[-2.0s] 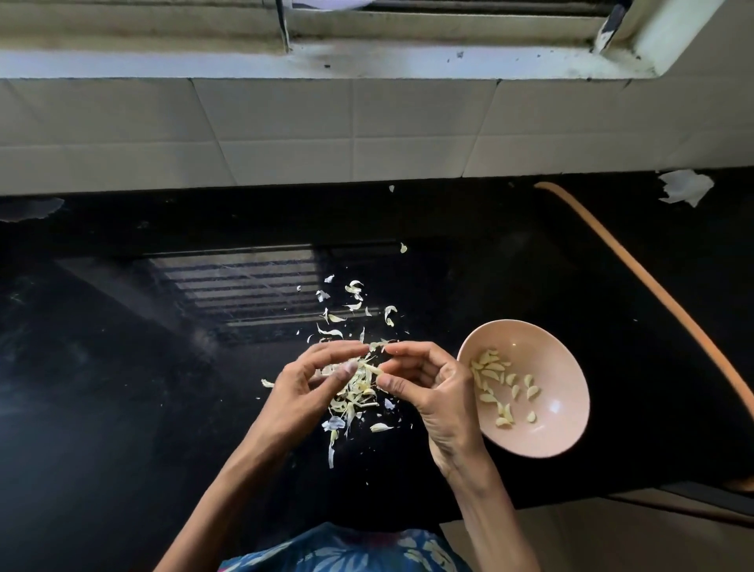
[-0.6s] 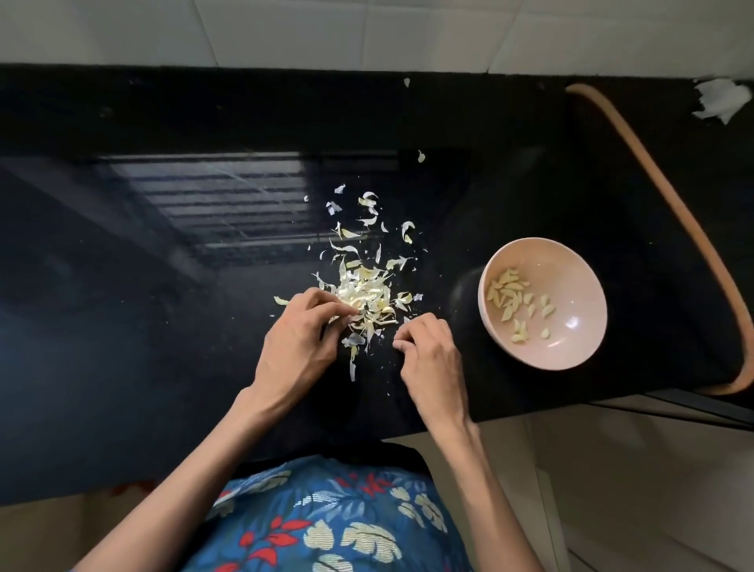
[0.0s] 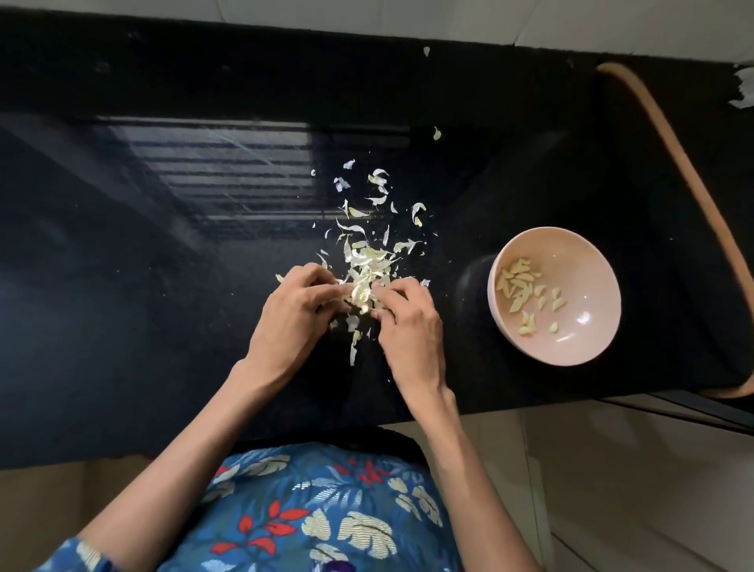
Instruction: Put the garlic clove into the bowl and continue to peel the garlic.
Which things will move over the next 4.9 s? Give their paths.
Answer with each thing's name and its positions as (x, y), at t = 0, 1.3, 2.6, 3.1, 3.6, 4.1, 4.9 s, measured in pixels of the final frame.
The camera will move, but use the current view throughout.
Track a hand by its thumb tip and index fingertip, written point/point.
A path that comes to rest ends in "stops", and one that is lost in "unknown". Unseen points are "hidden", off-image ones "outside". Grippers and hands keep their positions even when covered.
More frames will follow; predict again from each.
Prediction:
pile of papery garlic skins: (365, 277) (372, 281) (364, 285) (385, 293) stops
left hand: (342, 306)/(346, 289) (377, 289)/(375, 279) (344, 280)/(341, 265) (335, 276)/(332, 262) (351, 278)/(352, 261) (370, 289)/(364, 272) (347, 282)/(350, 273)
right hand: (383, 312)/(375, 289) (383, 300)/(386, 290) (376, 283)/(388, 260) (382, 252)/(392, 252) (379, 270)/(379, 258) (383, 291)/(383, 288) (388, 360)/(381, 355)

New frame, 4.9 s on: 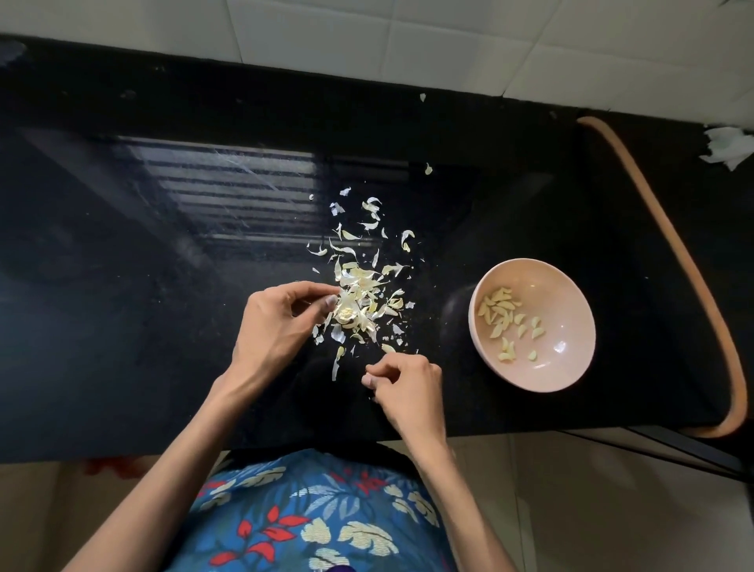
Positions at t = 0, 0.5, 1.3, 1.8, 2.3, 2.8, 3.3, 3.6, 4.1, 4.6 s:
small pale garlic clove: hidden hidden (390, 333) (394, 294) (398, 276) (399, 283) (390, 287) (386, 290) (380, 284) (402, 276)
left hand: (334, 299)/(338, 290) (341, 291)/(341, 291) (368, 311)/(382, 308) (391, 297)/(391, 291) (392, 281)/(403, 281) (394, 292)/(404, 285) (391, 282)/(385, 294) (382, 285)/(379, 299) (371, 286)/(370, 293) (366, 299)/(370, 306)
right hand: (370, 378)/(364, 373) (385, 375)/(368, 376) (389, 341)/(385, 336) (400, 301)/(397, 294) (393, 285)/(405, 282) (390, 298)/(406, 290) (390, 292)/(397, 280) (390, 287)/(388, 288) (388, 284)/(380, 279) (400, 279)/(396, 272)

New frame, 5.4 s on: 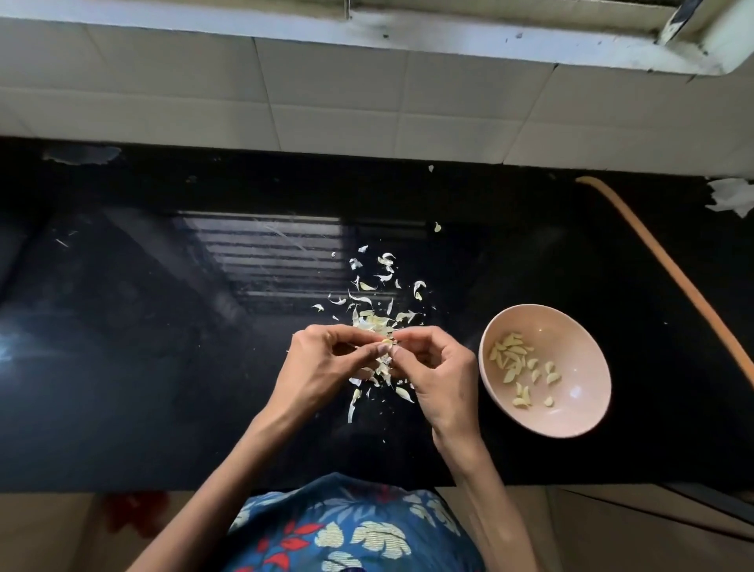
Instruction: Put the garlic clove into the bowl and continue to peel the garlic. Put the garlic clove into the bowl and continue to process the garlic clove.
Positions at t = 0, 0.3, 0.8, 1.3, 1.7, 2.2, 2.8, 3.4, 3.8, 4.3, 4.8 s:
small pale garlic clove: (390, 344) (387, 347) (388, 339) (386, 335) (388, 339) (374, 325) (375, 336) (391, 331) (535, 359) hidden hidden
small pale garlic clove: hidden hidden hidden hidden hidden hidden hidden hidden hidden (444, 340) (427, 341)
left hand: (387, 346)/(386, 341) (381, 341)/(383, 345) (382, 342)/(389, 345) (370, 334)/(385, 342) (393, 353)/(389, 339) (374, 335)/(384, 319) (380, 347)/(395, 316) (391, 336)/(396, 336) (534, 362)/(537, 354) (432, 309)/(443, 331) (534, 320)/(535, 329)
right hand: (391, 347)/(392, 338) (396, 347)/(410, 322) (402, 334)/(434, 316) (401, 335)/(431, 319) (398, 335)/(419, 316) (425, 329)/(419, 314) (413, 317)/(412, 291) (425, 335)/(425, 323) (424, 353)/(416, 334) (443, 350)/(440, 336) (447, 339)/(428, 329)

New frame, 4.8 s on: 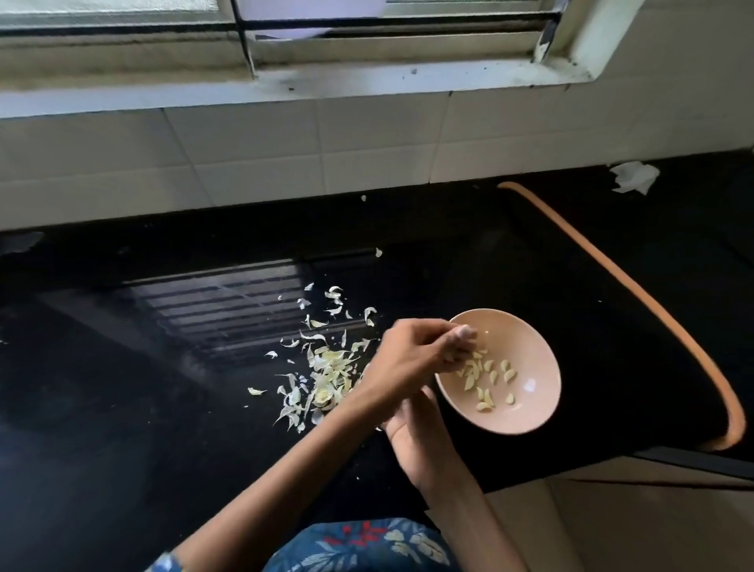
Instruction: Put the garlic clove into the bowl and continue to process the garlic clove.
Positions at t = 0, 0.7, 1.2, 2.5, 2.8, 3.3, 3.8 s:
small pale garlic clove: (374, 368) (350, 374) (339, 390) (328, 381) (328, 379) hidden hidden
left hand: (466, 327)/(472, 335) (335, 375)/(344, 369) (336, 394)/(338, 394) (325, 396)/(325, 381) (324, 389)/(325, 382) (291, 370)/(311, 364) (298, 370)/(307, 375)
right hand: (387, 363)/(376, 356) (346, 382)/(372, 350) (341, 383)/(366, 358) (335, 375)/(353, 368) (332, 375)/(353, 357) (332, 379)/(347, 364) (338, 373)/(336, 368)

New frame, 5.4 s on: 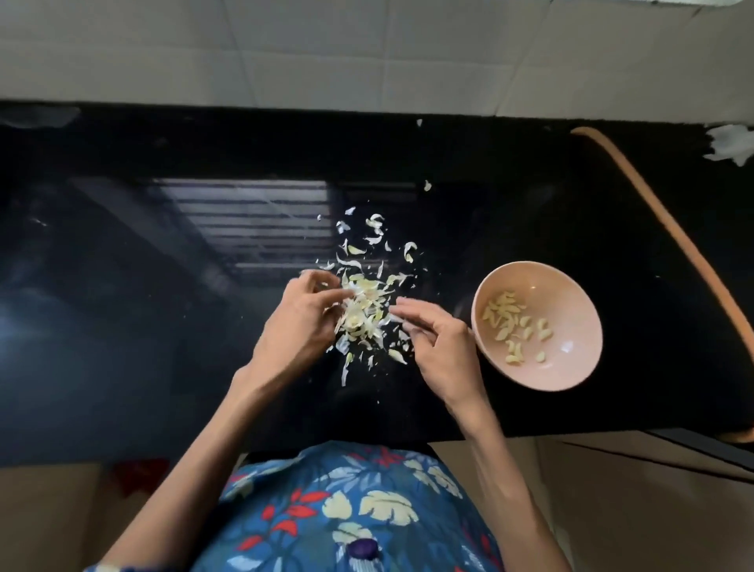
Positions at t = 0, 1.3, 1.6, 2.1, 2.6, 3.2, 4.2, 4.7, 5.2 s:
small pale garlic clove: hidden hidden hidden hidden (361, 328) (353, 329) (349, 326) (348, 323) (344, 320)

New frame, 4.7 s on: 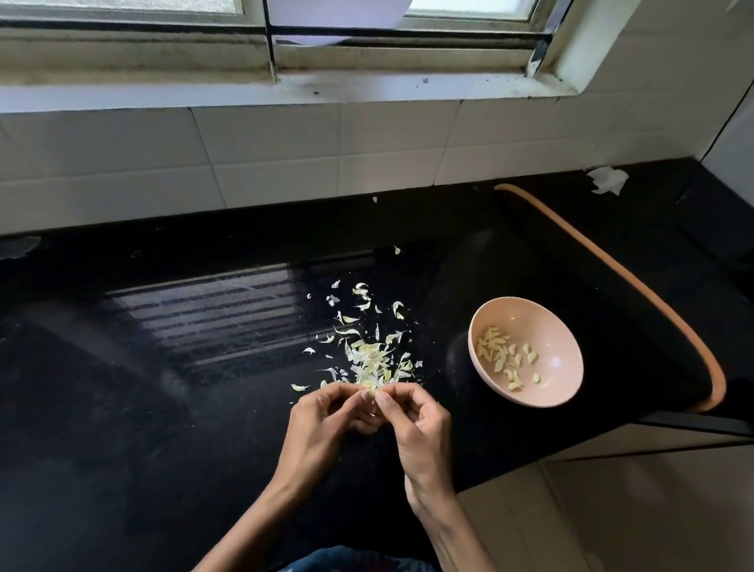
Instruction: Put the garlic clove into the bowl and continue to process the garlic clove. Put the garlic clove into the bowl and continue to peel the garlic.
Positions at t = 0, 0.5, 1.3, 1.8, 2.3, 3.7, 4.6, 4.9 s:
small pale garlic clove: (371, 392) (367, 389) (372, 392) (361, 393) (374, 382) (500, 349) hidden hidden
left hand: (366, 394)/(374, 399) (358, 385)/(369, 395) (369, 393)/(372, 393) (363, 396)/(369, 401) (371, 387)/(372, 380) (339, 383)/(340, 384) (355, 403)/(355, 400) (338, 397)/(345, 376)
right hand: (378, 394)/(379, 397) (382, 397)/(376, 389) (373, 384)/(374, 388) (369, 384)/(370, 386) (376, 376)/(377, 387) (506, 349)/(499, 349) (399, 388)/(386, 394) (394, 382)/(386, 379)

